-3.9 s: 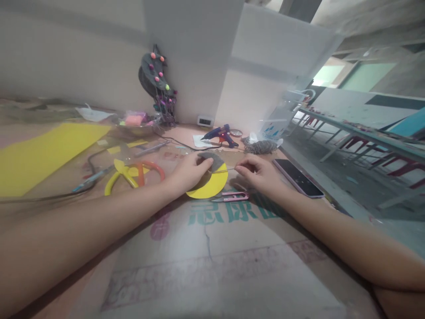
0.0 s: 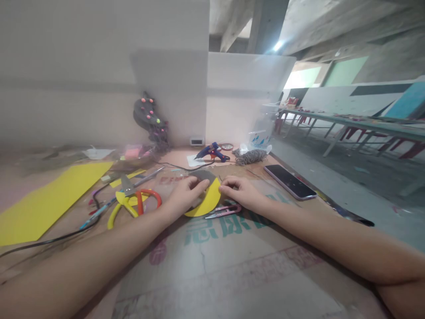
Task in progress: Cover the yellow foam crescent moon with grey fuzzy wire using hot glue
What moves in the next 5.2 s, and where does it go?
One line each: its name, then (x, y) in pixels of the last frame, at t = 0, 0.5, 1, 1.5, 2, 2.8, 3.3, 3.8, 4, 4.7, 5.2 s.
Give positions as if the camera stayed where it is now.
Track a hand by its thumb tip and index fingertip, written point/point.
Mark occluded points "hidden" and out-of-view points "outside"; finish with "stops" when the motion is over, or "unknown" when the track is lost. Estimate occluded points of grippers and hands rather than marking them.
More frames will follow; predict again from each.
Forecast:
right hand: (220, 188)/(220, 194) (219, 189)/(220, 194) (220, 184)/(224, 191) (218, 186)/(222, 192) (218, 185)/(223, 192) (219, 184)/(223, 189) (218, 186)/(221, 191) (219, 185)/(221, 190) (218, 187)/(220, 191) (224, 182)/(219, 168) (222, 185)/(221, 187)

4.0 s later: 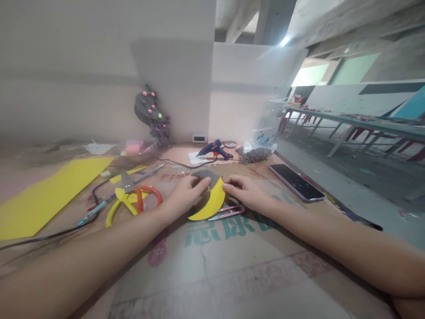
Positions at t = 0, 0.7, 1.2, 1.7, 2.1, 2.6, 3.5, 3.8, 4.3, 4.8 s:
yellow foam crescent moon partly wrapped in grey fuzzy wire: (214, 198) (215, 203) (214, 204) (216, 206) (215, 202) (216, 202) (217, 204) (217, 202) (217, 185) (219, 182)
left hand: (213, 178)/(205, 194) (215, 183)/(208, 196) (215, 185)/(209, 196) (217, 187)/(212, 200) (215, 182)/(207, 196) (215, 182)/(207, 196) (217, 185)/(215, 194) (215, 183)/(213, 195) (211, 178)/(209, 175) (208, 178)/(203, 190)
right hand: (222, 186)/(223, 190) (228, 181)/(223, 166) (225, 184)/(224, 186) (225, 181)/(226, 185) (230, 175)/(227, 173) (227, 181)/(222, 171) (227, 179)/(222, 185) (226, 182)/(223, 181) (226, 187)/(228, 188) (228, 188)/(227, 193)

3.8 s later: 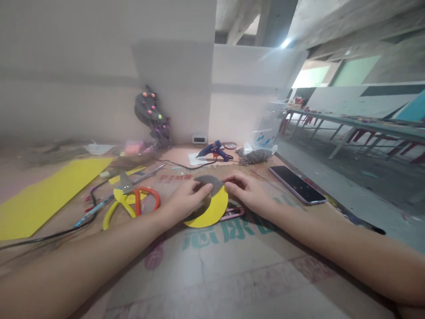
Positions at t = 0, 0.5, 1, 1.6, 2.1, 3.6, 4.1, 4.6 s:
yellow foam crescent moon partly wrapped in grey fuzzy wire: (216, 204) (216, 186) (218, 184) (221, 176) (220, 178) (218, 182) stops
dark blue hot glue gun: (214, 148) (214, 148) (214, 148) (214, 148) (214, 148) (214, 148) (219, 146) (225, 144)
left hand: (215, 185)/(212, 197) (210, 180)/(208, 177) (208, 179)/(202, 192) (206, 176)/(210, 182) (207, 175)/(211, 181) (205, 174)/(204, 186) stops
right hand: (225, 184)/(222, 183) (225, 189)/(227, 190) (227, 190)/(226, 195) (229, 176)/(227, 179) (228, 177)/(231, 186) (228, 171)/(226, 163) unknown

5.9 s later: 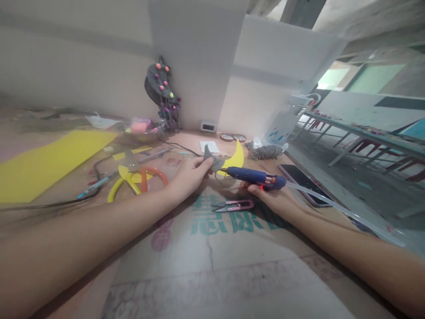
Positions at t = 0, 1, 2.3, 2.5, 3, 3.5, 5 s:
right hand: (244, 185)/(242, 187) (243, 184)/(242, 184) (240, 185)/(233, 176) (240, 184)/(233, 172) (240, 183)/(233, 174) (242, 180)/(241, 175) unknown

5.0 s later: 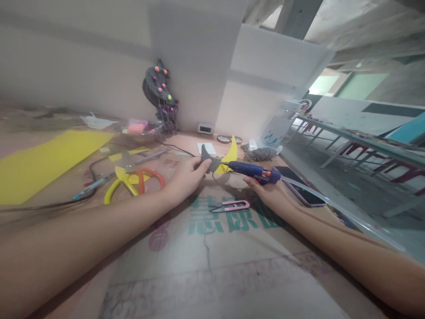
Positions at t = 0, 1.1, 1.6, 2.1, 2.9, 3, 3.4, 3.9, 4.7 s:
yellow foam crescent moon partly wrapped in grey fuzzy wire: (222, 166) (225, 171) (232, 174) (229, 172) (225, 169) (224, 173) (228, 180) (231, 176) (224, 183)
dark blue hot glue gun: hidden (260, 161) (243, 139) (221, 140) stops
pink thread snips: (231, 206) (231, 206) (231, 206) (231, 206) (220, 206) (229, 209) (238, 220) stops
left hand: (211, 160)/(208, 172) (215, 165)/(212, 176) (218, 168)/(213, 180) (216, 167)/(212, 178) (211, 167)/(213, 159) (213, 168)/(216, 169) (225, 187)/(222, 177) (223, 180)/(221, 178) (214, 168)/(215, 160)

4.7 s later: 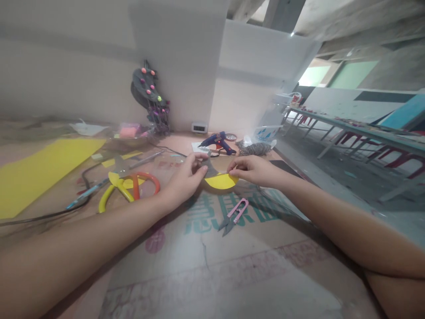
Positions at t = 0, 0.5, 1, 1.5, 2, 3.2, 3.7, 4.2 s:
yellow foam crescent moon partly wrapped in grey fuzzy wire: (219, 181) (220, 185) (223, 188) (223, 184) (224, 186) (224, 170) stops
left hand: (208, 167)/(209, 159) (209, 170)/(212, 158) (211, 170)/(215, 159) (206, 168)/(210, 165) (207, 170)/(213, 167) (207, 166)/(208, 153) (211, 168)/(210, 175) (211, 165)/(207, 177)
right hand: (230, 172)/(228, 175) (231, 171)/(229, 175) (232, 165)/(232, 169) (227, 165)/(221, 159) (221, 175)/(222, 175) (222, 171)/(226, 177) (223, 170)/(227, 179) (225, 168)/(229, 177)

